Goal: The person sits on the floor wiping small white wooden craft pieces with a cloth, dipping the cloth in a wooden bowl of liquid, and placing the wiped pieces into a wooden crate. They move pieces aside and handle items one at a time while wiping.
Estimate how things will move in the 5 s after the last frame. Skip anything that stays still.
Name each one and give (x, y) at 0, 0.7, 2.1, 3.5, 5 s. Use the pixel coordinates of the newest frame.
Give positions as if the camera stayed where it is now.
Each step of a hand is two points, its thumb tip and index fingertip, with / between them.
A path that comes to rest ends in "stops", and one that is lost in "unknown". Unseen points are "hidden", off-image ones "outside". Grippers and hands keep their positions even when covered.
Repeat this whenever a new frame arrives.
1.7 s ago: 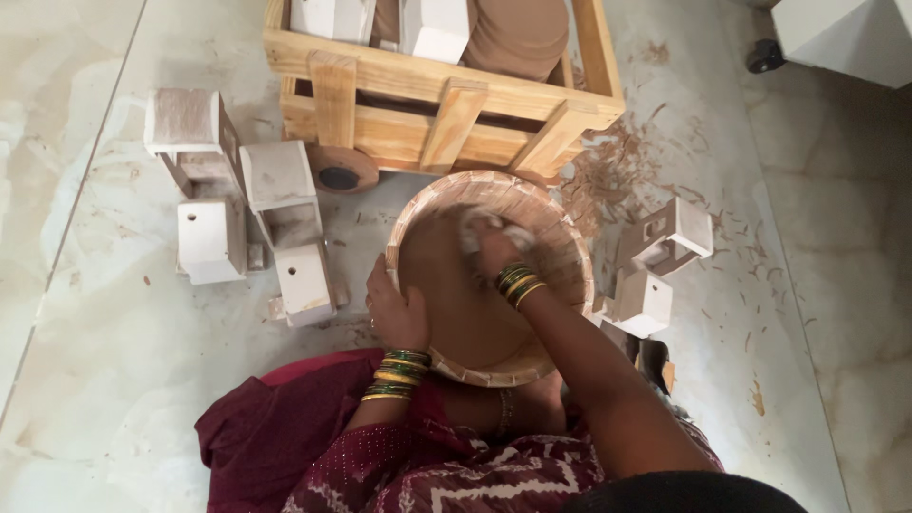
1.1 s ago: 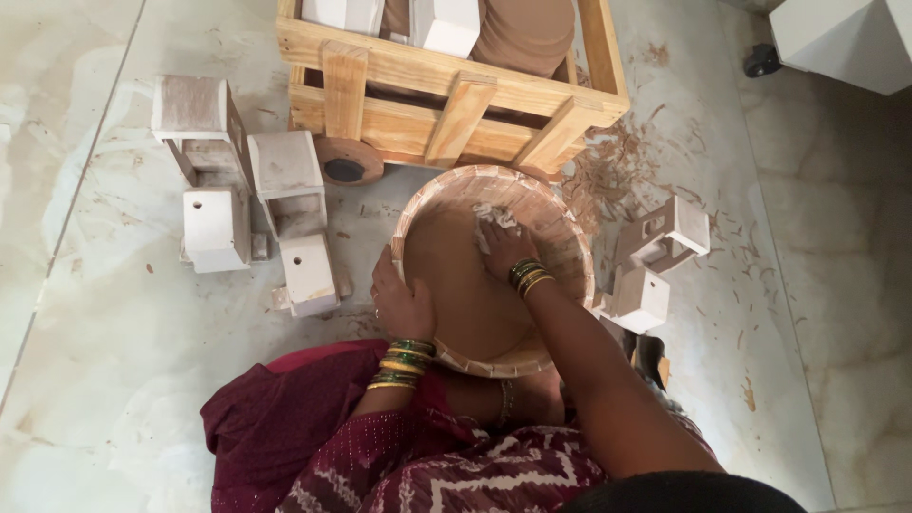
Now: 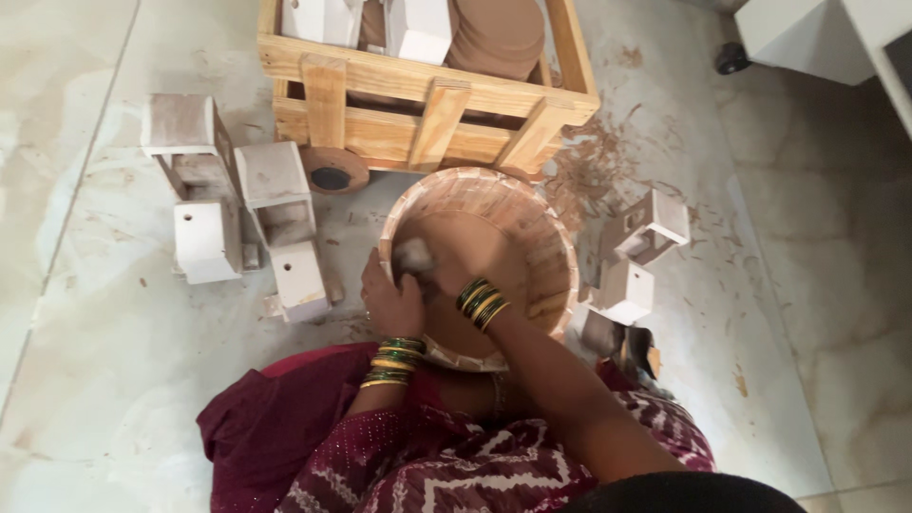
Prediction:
crumpled beige cloth: (413, 256) hidden (490, 308) hidden hidden
left hand: (406, 276)/(373, 250) (409, 277)/(373, 249) (411, 277)/(375, 250) (408, 271)/(374, 245) (383, 267)/(374, 252)
right hand: (417, 260)/(413, 234) (406, 316)/(389, 300) (472, 333)/(472, 297) (399, 286)/(396, 259) (392, 267)/(388, 265)

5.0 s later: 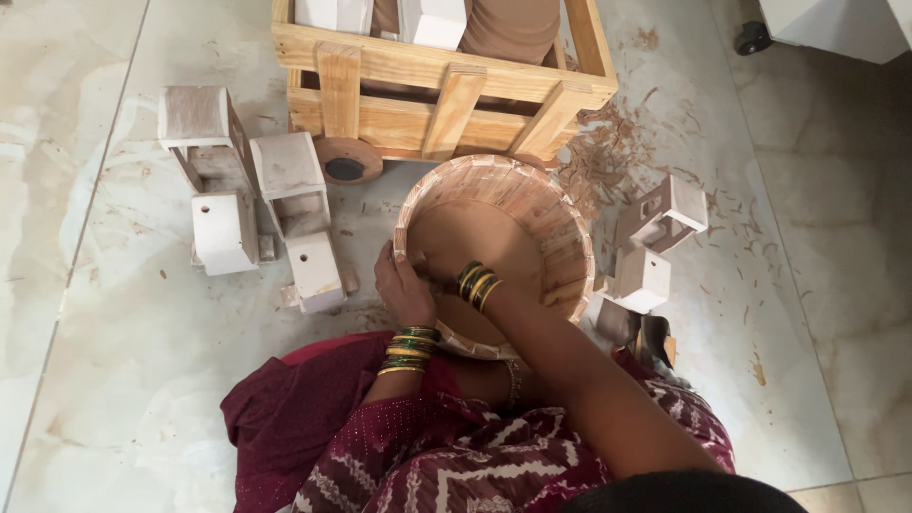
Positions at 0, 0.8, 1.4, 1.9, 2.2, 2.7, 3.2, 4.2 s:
crumpled beige cloth: hidden (450, 304) (552, 323) (580, 320) (580, 285) (554, 201) (573, 302) (439, 191)
left hand: (399, 256)/(390, 241) (398, 253)/(389, 239) (396, 253)/(384, 238) (518, 334)/(516, 301) (533, 357)/(506, 346) (531, 358)/(507, 352) (534, 357)/(507, 350) (525, 358)/(518, 350)
right hand: (407, 256)/(403, 254) (436, 295)/(425, 291) (587, 310)/(552, 288) (567, 340)/(586, 303) (578, 302)/(585, 268) (558, 203)/(549, 174) (561, 321)/(578, 293) (438, 216)/(428, 173)

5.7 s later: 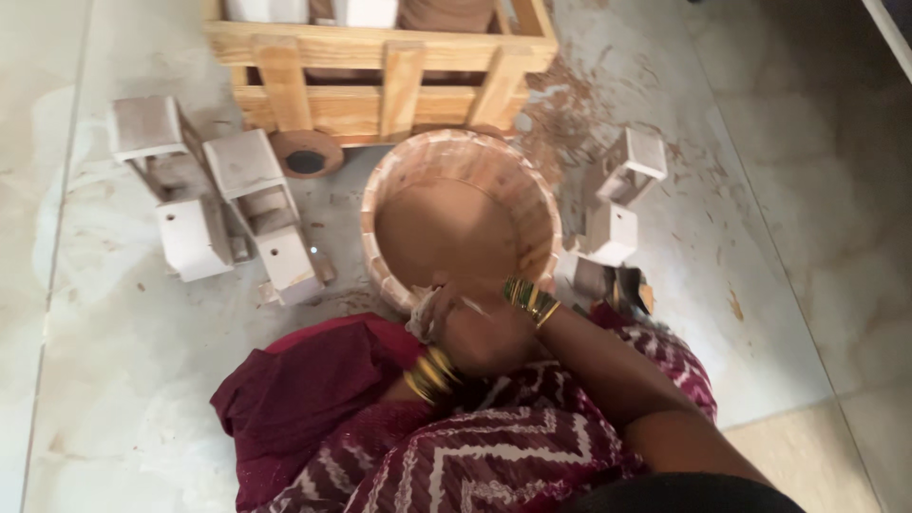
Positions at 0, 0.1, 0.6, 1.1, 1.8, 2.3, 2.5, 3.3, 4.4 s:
crumpled beige cloth: (425, 311) (440, 307) (512, 288) (571, 205) (580, 276) (531, 282) (553, 279) (520, 296) (629, 247)
left hand: (524, 333)/(528, 296) (459, 272)/(438, 234) (391, 262)/(350, 231) (384, 264)/(349, 229) (432, 272)/(413, 236) (487, 321)/(476, 300) (486, 329)/(477, 297) (478, 330)/(469, 301) (489, 379)/(487, 364)
right hand: (454, 326)/(442, 333) (470, 330)/(460, 337) (534, 317)/(540, 325) (565, 242)/(554, 219) (580, 294)/(596, 264) (523, 324)/(534, 280) (544, 301)/(565, 274) (509, 337)/(496, 311) (625, 260)/(646, 231)

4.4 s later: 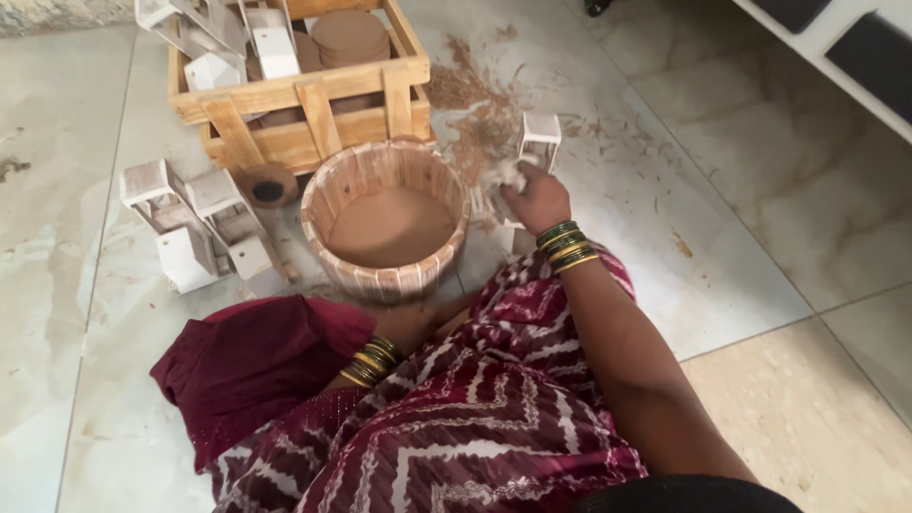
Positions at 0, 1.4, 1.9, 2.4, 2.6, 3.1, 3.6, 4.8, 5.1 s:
crumpled beige cloth: (506, 180) (539, 171) (541, 155) (483, 149) (429, 175) (405, 216) (406, 184) (407, 160) (451, 209)
white wooden toy tractor body: (537, 154) (543, 159) (540, 151) (452, 136) (405, 176) (406, 198) (393, 181) (399, 267) (397, 261)
left hand: (429, 326)/(429, 317) (431, 309)/(432, 311) (428, 303)/(433, 304) (430, 296)/(437, 300) (432, 298)/(438, 297) (435, 303)/(439, 303) (385, 263)/(395, 267) (385, 269)/(393, 262) (376, 273)/(387, 266)
right hand: (503, 190)/(518, 164) (524, 185)/(552, 164) (525, 172)/(555, 151) (458, 162)/(475, 153) (415, 194)/(423, 176) (403, 234)/(411, 206) (400, 200)/(405, 182) (414, 196)/(403, 170) (450, 193)/(443, 188)

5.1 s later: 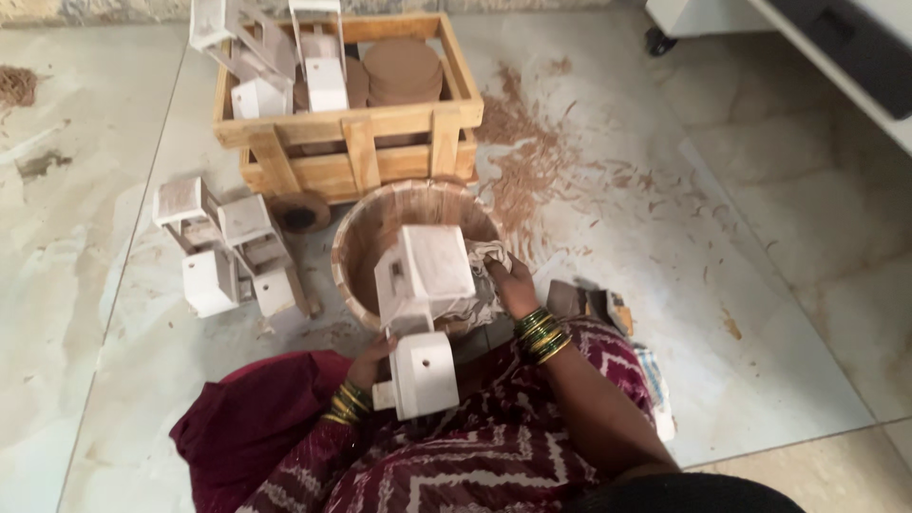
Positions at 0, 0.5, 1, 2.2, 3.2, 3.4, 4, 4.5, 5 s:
crumpled beige cloth: (487, 275) (449, 312) (409, 311) (411, 311) (451, 306) (442, 325) (447, 345) (474, 311) (496, 324)
white wooden toy tractor body: (423, 321) (414, 313) (428, 315) (429, 313) (384, 301) (385, 304) (375, 297) (398, 319) (446, 320)
left hand: (400, 334)/(412, 323) (390, 329)/(409, 328) (404, 332)/(413, 319) (402, 327)/(413, 316) (376, 334)/(413, 323) (375, 333)/(398, 322) (367, 327)/(397, 317) (385, 339)/(422, 343) (419, 334)/(408, 314)
right hand: (489, 259)/(482, 250) (442, 314)/(444, 312) (414, 327)/(419, 308) (415, 329)/(429, 326) (451, 314)/(448, 303) (431, 352)/(429, 334) (444, 372)/(438, 343) (486, 308)/(468, 306) (494, 306)/(473, 306)

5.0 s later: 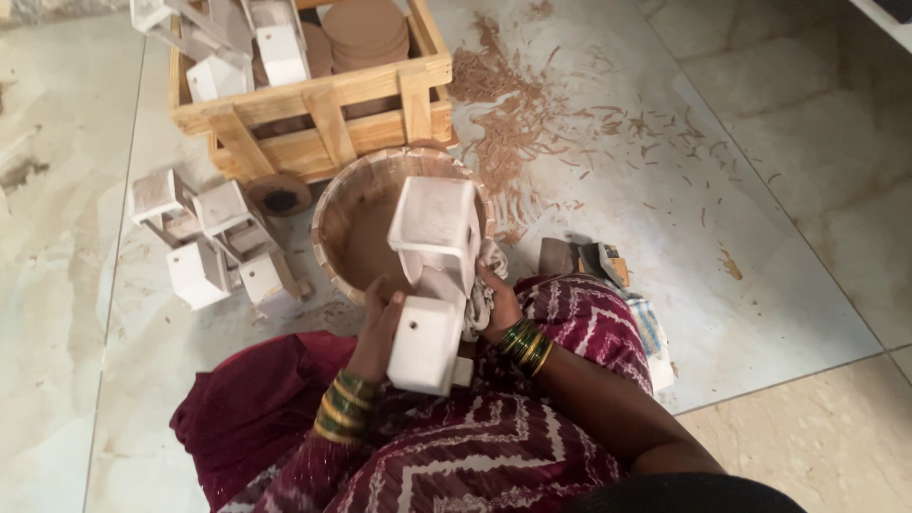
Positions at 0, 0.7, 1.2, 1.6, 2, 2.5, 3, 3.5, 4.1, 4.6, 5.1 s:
crumpled beige cloth: (484, 285) (520, 263) (530, 236) (522, 237) (508, 243) (512, 244) (500, 251) (492, 250) (482, 239) (463, 223) (488, 220)
white wooden toy tractor body: (432, 285) (459, 288) (410, 212) (422, 207) (427, 209) (420, 200) stops
white wooden toy tractor body: (249, 247) (249, 247) (249, 247) (249, 247) (249, 247) (249, 247) (246, 237) (221, 231) (378, 265) (419, 296) (425, 299)
left hand: (404, 301)/(394, 283) (441, 369)/(431, 299) (402, 259)/(379, 207) (428, 255)/(403, 219) (456, 262)/(435, 230) (321, 227)/(299, 204) (293, 269)/(236, 272) (261, 254)/(236, 274) (383, 318)/(361, 305) (415, 351)/(396, 329) (417, 356)/(401, 323)
right hand: (481, 266)/(460, 268) (527, 246)/(497, 249) (551, 221)/(529, 219) (538, 223)/(521, 220) (521, 225)/(500, 229) (519, 228)/(504, 233) (505, 237)/(496, 237) (508, 229)/(493, 235) (481, 249)/(477, 243) (467, 239)/(465, 223) (492, 233)/(506, 228)

